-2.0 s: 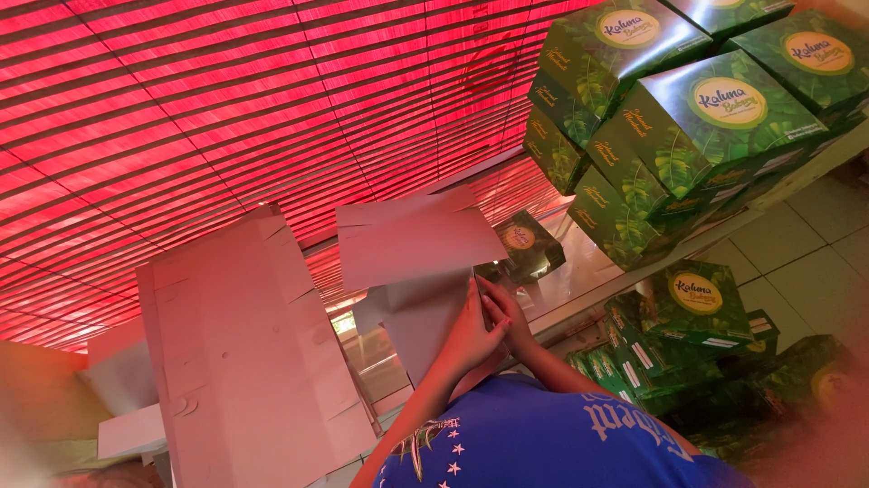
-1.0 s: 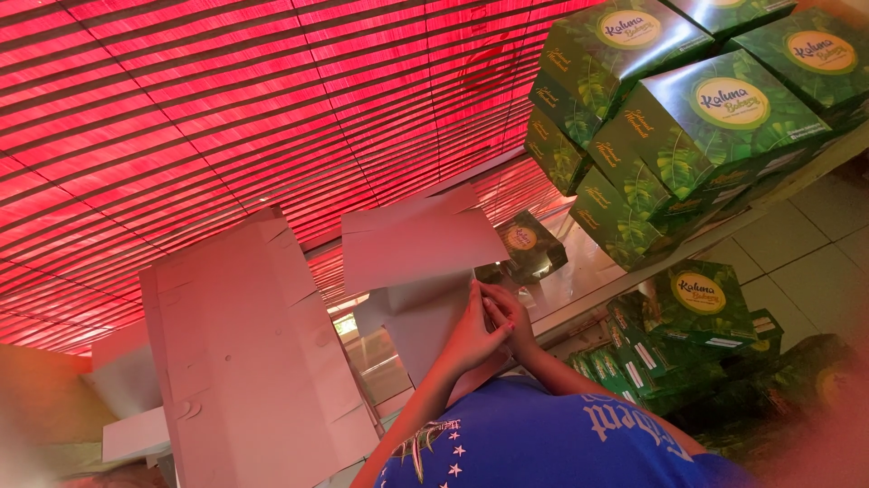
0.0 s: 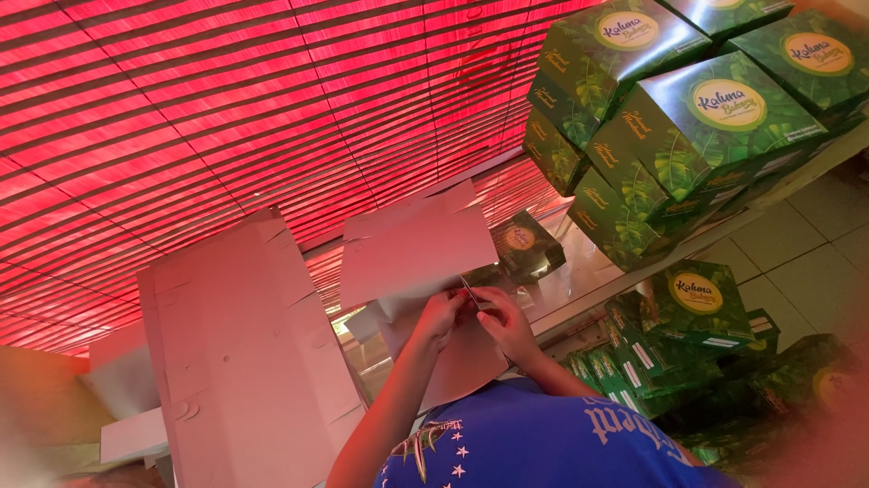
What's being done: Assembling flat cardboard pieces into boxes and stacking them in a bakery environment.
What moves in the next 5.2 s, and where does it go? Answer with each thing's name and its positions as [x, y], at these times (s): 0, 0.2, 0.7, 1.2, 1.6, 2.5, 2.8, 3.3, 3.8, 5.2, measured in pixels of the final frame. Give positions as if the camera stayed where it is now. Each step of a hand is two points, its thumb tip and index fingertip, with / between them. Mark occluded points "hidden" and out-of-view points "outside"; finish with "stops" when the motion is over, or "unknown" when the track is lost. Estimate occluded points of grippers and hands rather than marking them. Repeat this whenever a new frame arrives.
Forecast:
green bakery box with white inside: [425, 285] [427, 286] [424, 287] [435, 285] [437, 285] [470, 288] [461, 274] [460, 283] stops
left hand: [463, 290]/[471, 291] [466, 290]/[472, 294] [475, 318]/[465, 311] [393, 314]/[343, 307] [401, 323]/[391, 302] [418, 330]/[420, 296] [413, 313]/[409, 307] [418, 310]/[421, 310] [425, 311]/[430, 312] [440, 316]/[435, 303]
right hand: [480, 316]/[473, 291] [479, 318]/[473, 292] [479, 321]/[472, 291] [498, 315]/[486, 285] [487, 307]/[481, 279] [462, 252]/[472, 262] [444, 299]/[442, 286] [437, 314]/[430, 303] [437, 313]/[432, 304] [441, 297]/[436, 301]

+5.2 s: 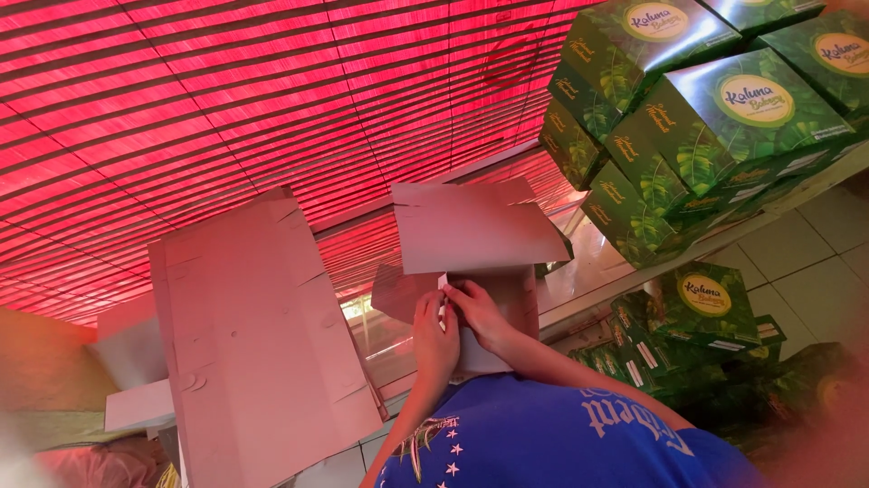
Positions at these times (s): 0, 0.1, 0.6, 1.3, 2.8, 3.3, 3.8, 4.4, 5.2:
green bakery box with white inside: [475, 271] [475, 271] [471, 274] [471, 251] [490, 278] [493, 278] [491, 266] [489, 268] [498, 267]
left hand: [449, 305]/[444, 292] [451, 307]/[446, 293] [404, 265]/[406, 253] [413, 237]/[414, 223] [437, 282]/[451, 255] [446, 267]/[445, 254] [459, 276]/[460, 258] stops
right hand: [450, 287]/[444, 290] [451, 287]/[447, 290] [447, 297]/[448, 293] [435, 316]/[447, 317] [512, 258]/[508, 243] [527, 245]/[529, 231] [495, 272]/[493, 261] [487, 280]/[484, 253] [481, 284]/[480, 252]

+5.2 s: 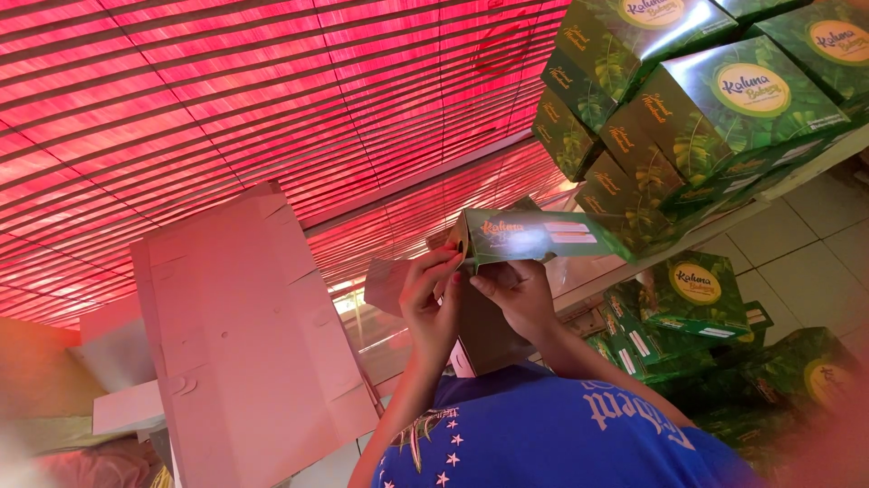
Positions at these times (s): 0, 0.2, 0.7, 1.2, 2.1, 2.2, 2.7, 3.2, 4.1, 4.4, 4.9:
green bakery box with white inside: [492, 264] [497, 266] [500, 267] [495, 264] [420, 282] [422, 282] [419, 277] stops
left hand: [457, 274]/[459, 258] [467, 275]/[469, 258] [475, 279]/[472, 273] [473, 279]/[466, 271] [336, 272]/[335, 266] [335, 272]/[336, 268] [368, 276]/[372, 279] [422, 270]/[416, 268] [452, 278]/[448, 277] stops
right hand: [475, 282]/[474, 249] [476, 281]/[478, 247] [487, 272]/[490, 250] [479, 269]/[476, 252] [510, 241]/[525, 206] [500, 244]/[513, 205] [503, 236]/[504, 232] [495, 248]/[495, 236] [466, 273]/[471, 271] stops

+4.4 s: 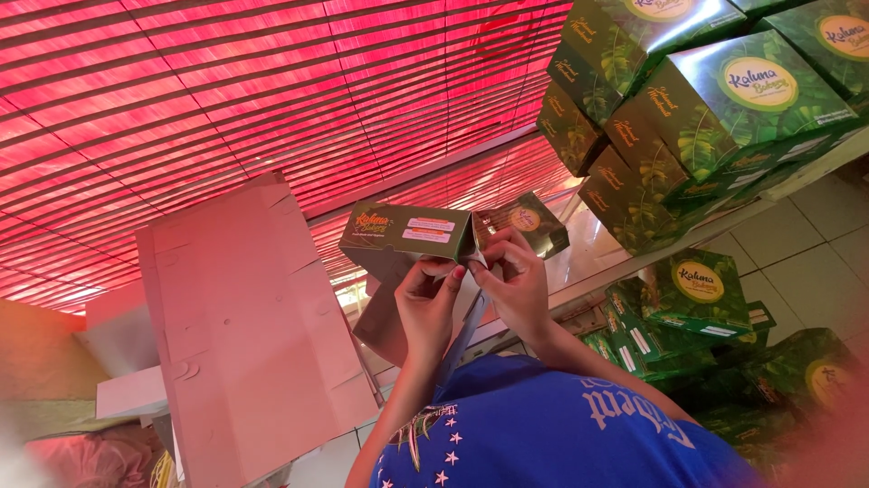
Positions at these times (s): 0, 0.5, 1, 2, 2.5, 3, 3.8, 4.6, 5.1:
green bakery box with white inside: [414, 271] [418, 267] [415, 271] [413, 267] [427, 260] [436, 287] [451, 269] stops
left hand: [459, 270]/[455, 272] [458, 269]/[455, 268] [465, 270]/[463, 273] [449, 270]/[462, 256] [485, 280]/[472, 241] [393, 313]/[366, 287] [397, 277]/[396, 259] [411, 280]/[400, 252] [387, 269]/[364, 255]
right hand: [472, 266]/[476, 266] [471, 268]/[476, 271] [476, 266]/[478, 264] [457, 274]/[465, 262] [466, 259]/[490, 211] [474, 261]/[478, 225] [489, 255]/[488, 232] [490, 255]/[490, 235] [512, 237]/[512, 214]

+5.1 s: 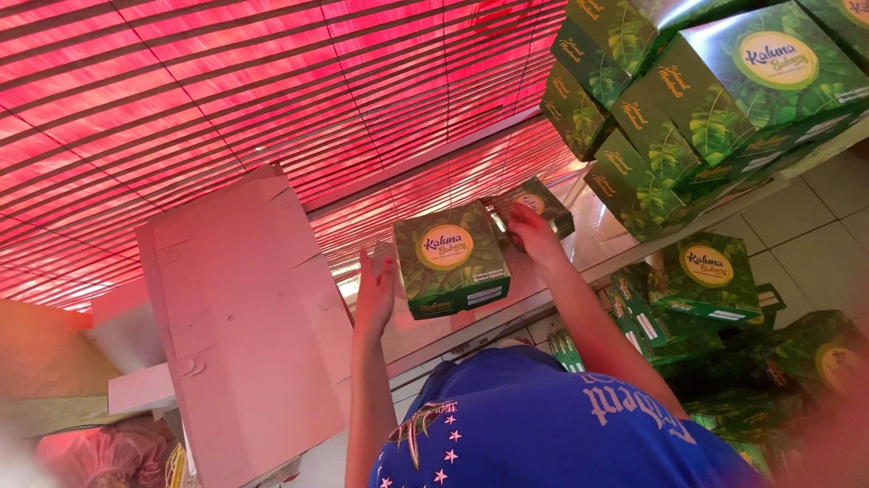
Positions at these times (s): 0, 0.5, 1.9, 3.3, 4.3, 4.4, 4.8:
green bakery box with white inside: [451, 260] [449, 259] [462, 240] [794, 53] [775, 47] [781, 46] [807, 36]
left hand: [387, 263]/[363, 249] [462, 271]/[436, 237] [416, 257]/[402, 236] [708, 60]/[637, 41] [715, 53]/[671, 9] [716, 52]/[679, 8] [731, 45]/[693, 8]
right hand: [513, 228]/[513, 204] [461, 259]/[465, 221] [517, 241]/[513, 214] [746, 207]/[732, 199] [848, 118]/[824, 102] [855, 118]/[827, 100] [866, 127]/[836, 102]

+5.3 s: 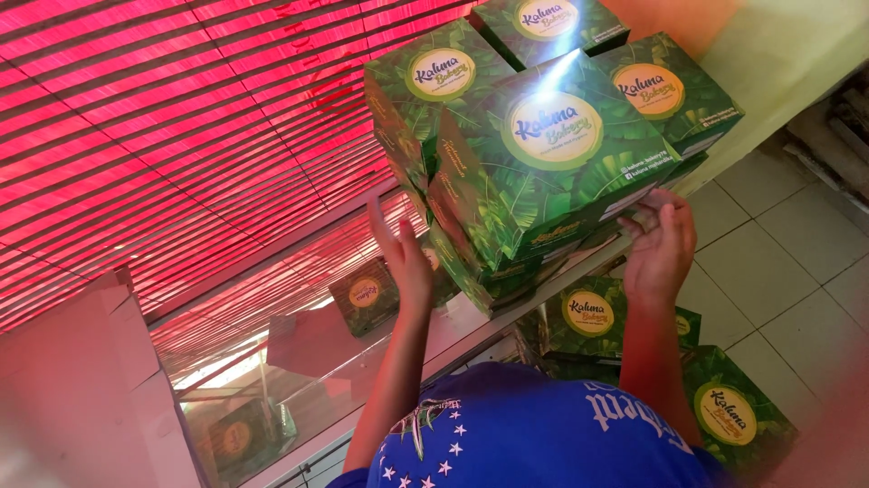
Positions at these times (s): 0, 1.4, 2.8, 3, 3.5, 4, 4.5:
flat white cardboard box blank: [82, 397] [120, 441] [218, 374] [223, 371] [211, 379] [203, 384] [223, 365]
left hand: [405, 220]/[375, 198] [137, 448]/[147, 443] [315, 403]/[305, 415] [343, 403]/[337, 404] [345, 404]/[345, 401] [355, 396]/[351, 386] [307, 413]/[294, 411]
right hand: [671, 209]/[659, 196] [631, 304]/[619, 284] [365, 372]/[364, 355] [367, 384]/[369, 368] [367, 383]/[370, 380] [357, 395]/[361, 383] [332, 436]/[332, 424]

